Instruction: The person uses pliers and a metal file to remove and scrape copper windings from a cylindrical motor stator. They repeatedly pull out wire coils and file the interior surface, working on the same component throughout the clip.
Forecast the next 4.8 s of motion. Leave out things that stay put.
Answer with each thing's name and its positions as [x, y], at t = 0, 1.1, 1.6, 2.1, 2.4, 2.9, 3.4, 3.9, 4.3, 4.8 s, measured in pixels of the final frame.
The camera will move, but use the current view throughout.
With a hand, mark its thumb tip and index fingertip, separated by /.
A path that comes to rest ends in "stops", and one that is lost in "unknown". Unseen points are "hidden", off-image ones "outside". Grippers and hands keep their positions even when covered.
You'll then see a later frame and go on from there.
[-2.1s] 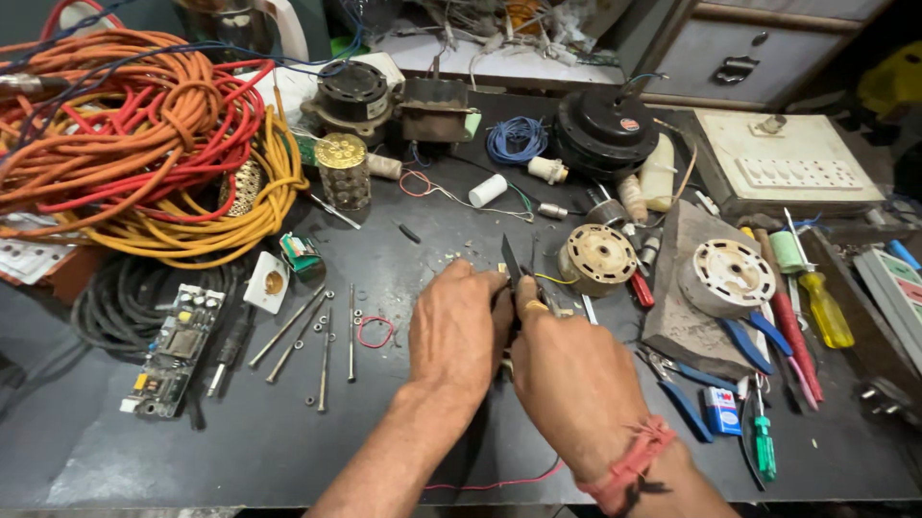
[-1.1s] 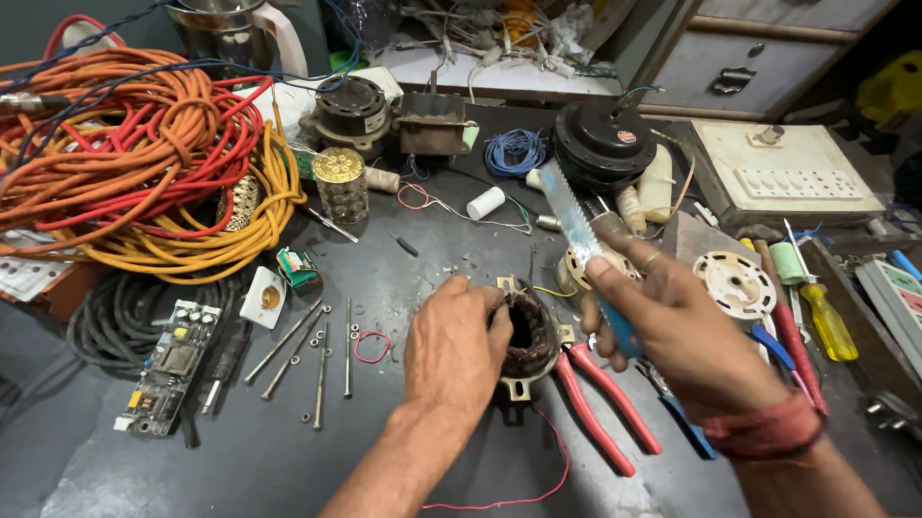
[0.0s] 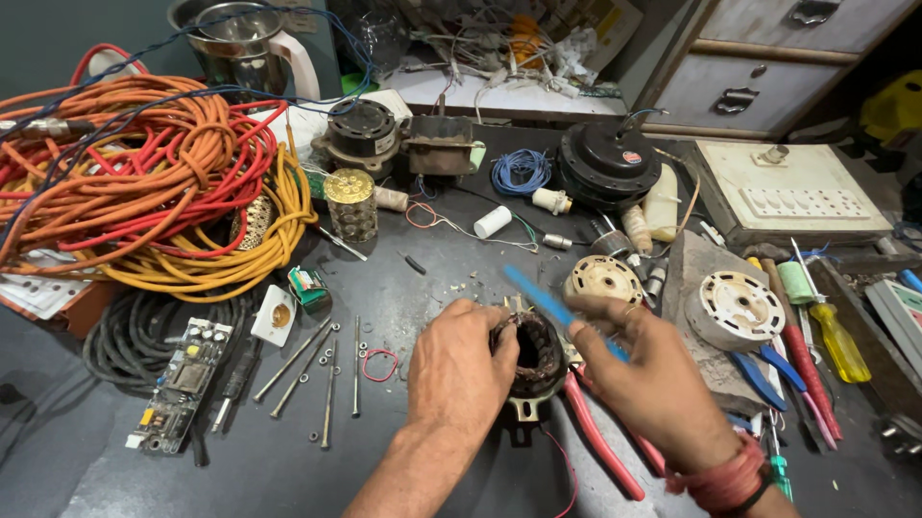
blue hacksaw blade: [566, 315] [538, 339] [521, 314] [526, 331] [529, 332] [530, 333] [523, 336] [526, 328] [524, 324] [520, 317]
right hand: [576, 330]/[575, 303] [547, 391]/[550, 327] [538, 395]/[536, 335] [544, 417]/[537, 350] [547, 413]/[552, 386] [552, 409]/[554, 380] [534, 430]/[537, 401] [546, 402]/[542, 355] [539, 405]/[536, 378] [541, 396]/[536, 349]

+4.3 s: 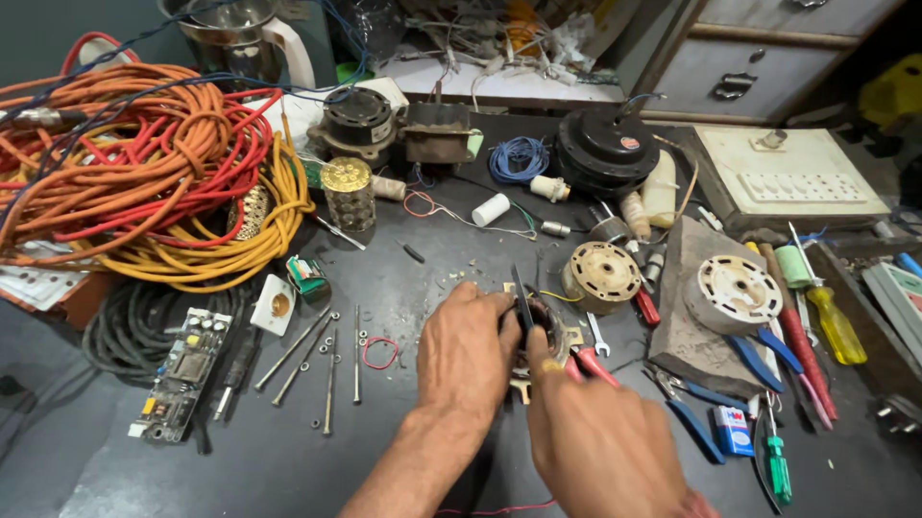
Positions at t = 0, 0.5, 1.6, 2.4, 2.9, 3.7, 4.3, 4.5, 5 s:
right hand: [542, 392]/[539, 366] [544, 383]/[538, 337] [546, 393]/[544, 353] [544, 382]/[551, 370] [551, 382]/[560, 374] [545, 379]/[546, 338] [549, 381]/[552, 365] [544, 373]/[547, 347] [557, 394]/[550, 347]

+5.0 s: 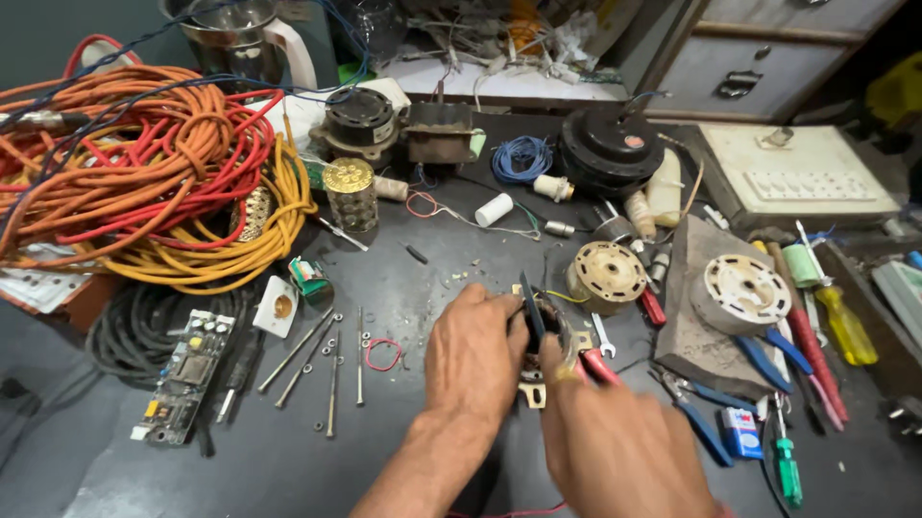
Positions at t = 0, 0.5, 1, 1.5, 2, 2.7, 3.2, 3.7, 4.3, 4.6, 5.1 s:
blue hacksaw blade: [536, 318] [524, 298] [527, 317] [525, 306] [530, 311] [524, 306] [529, 320] [521, 290] [528, 308] [529, 323] [525, 306]
right hand: [559, 392]/[551, 346] [540, 370]/[539, 338] [549, 394]/[549, 357] [544, 386]/[544, 344] [546, 386]/[559, 393] [545, 379]/[548, 354] [549, 389]/[554, 363] [550, 368]/[545, 332] [546, 392]/[543, 344] [553, 397]/[544, 346] [540, 384]/[544, 355]

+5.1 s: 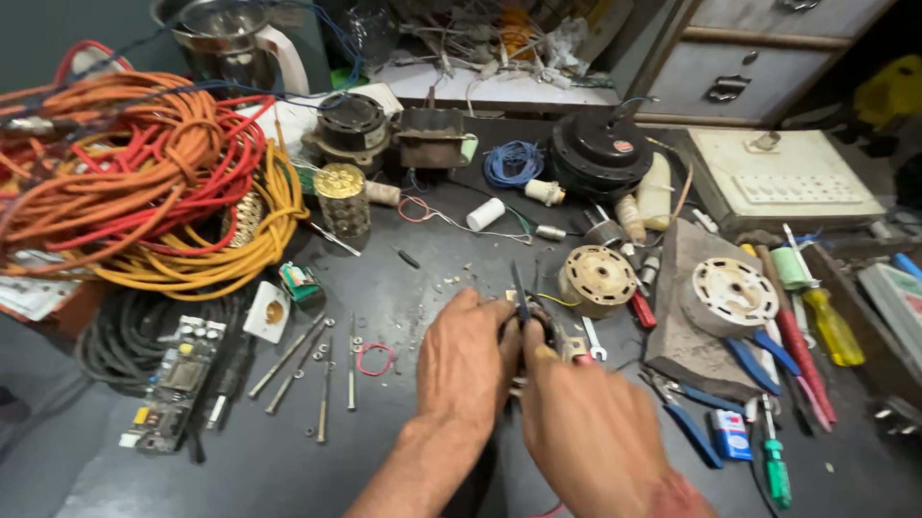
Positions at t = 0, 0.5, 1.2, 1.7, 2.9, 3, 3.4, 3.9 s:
blue hacksaw blade: [523, 304] [529, 310] [515, 290] [524, 320] [528, 299] [527, 302] [529, 306] [533, 333]
right hand: [538, 380]/[542, 353] [542, 382]/[559, 388] [546, 373]/[543, 342] [543, 382]/[550, 359] [537, 356]/[543, 350] [533, 366]/[541, 355] [540, 370]/[545, 363] [544, 389]/[547, 383]

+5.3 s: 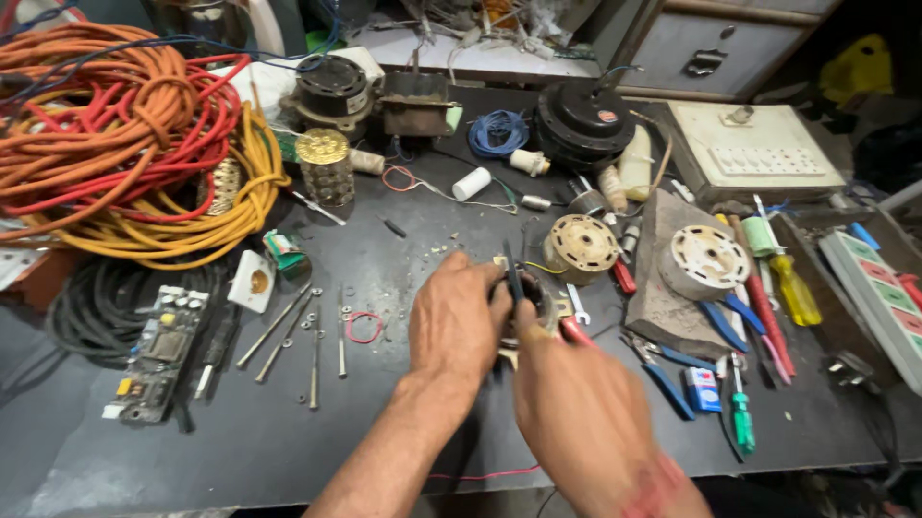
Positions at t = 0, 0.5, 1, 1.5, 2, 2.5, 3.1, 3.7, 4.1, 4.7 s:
blue hacksaw blade: [514, 283] [525, 295] [519, 269] [521, 259] [516, 290] [528, 287] [522, 253] [527, 286] [523, 275] [513, 274]
right hand: [529, 347]/[527, 324] [530, 369]/[533, 356] [526, 323]/[536, 334] [520, 307]/[525, 309] [529, 344]/[534, 340] [536, 351]/[545, 358] [518, 294]/[520, 295] [535, 354]/[542, 348] [536, 350]/[537, 320] [528, 343]/[529, 321]

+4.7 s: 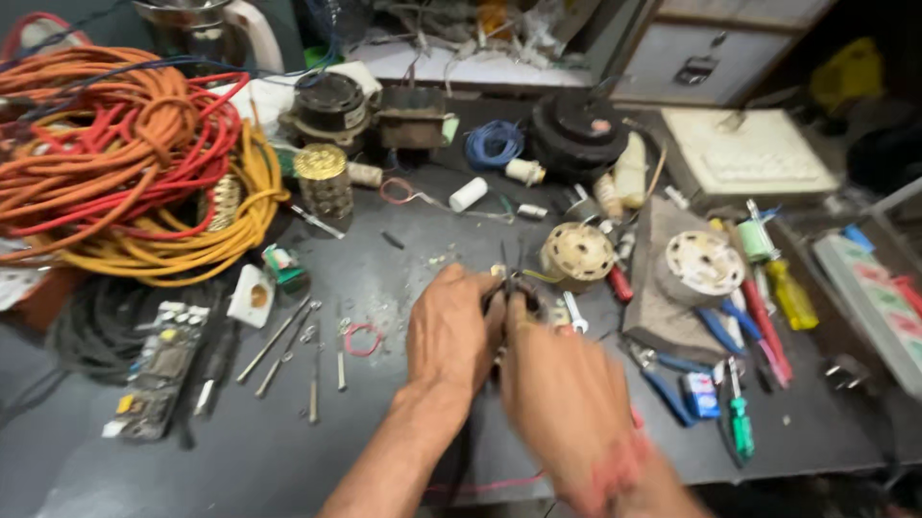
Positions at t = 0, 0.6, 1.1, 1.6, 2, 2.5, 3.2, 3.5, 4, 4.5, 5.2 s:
blue hacksaw blade: [509, 281] [514, 272] [513, 265] [530, 301] [531, 295] [523, 264] [584, 320] [621, 245] [580, 266] [573, 271] [562, 275]
motor stator with copper windings: [511, 317] [508, 315] [508, 315] [530, 317] [531, 314] [518, 309] [523, 307] [516, 312] [513, 313] [521, 311] [514, 301]
left hand: [499, 295]/[498, 290] [509, 298]/[500, 293] [508, 297]/[505, 288] [514, 293]/[509, 279] [515, 292]/[514, 277] [513, 288]/[510, 281] [507, 284]/[501, 266] [500, 285]/[491, 273] [507, 297]/[494, 267] [537, 352]/[495, 258] [532, 322]/[495, 272]
right hand: [525, 348]/[526, 326] [523, 326]/[531, 320] [518, 326]/[522, 311] [529, 362]/[525, 335] [534, 362]/[535, 330] [539, 327]/[542, 312] [618, 397]/[607, 347] [625, 271]/[651, 234] [596, 299]/[616, 278] [574, 299]/[593, 261] [562, 292]/[561, 279]

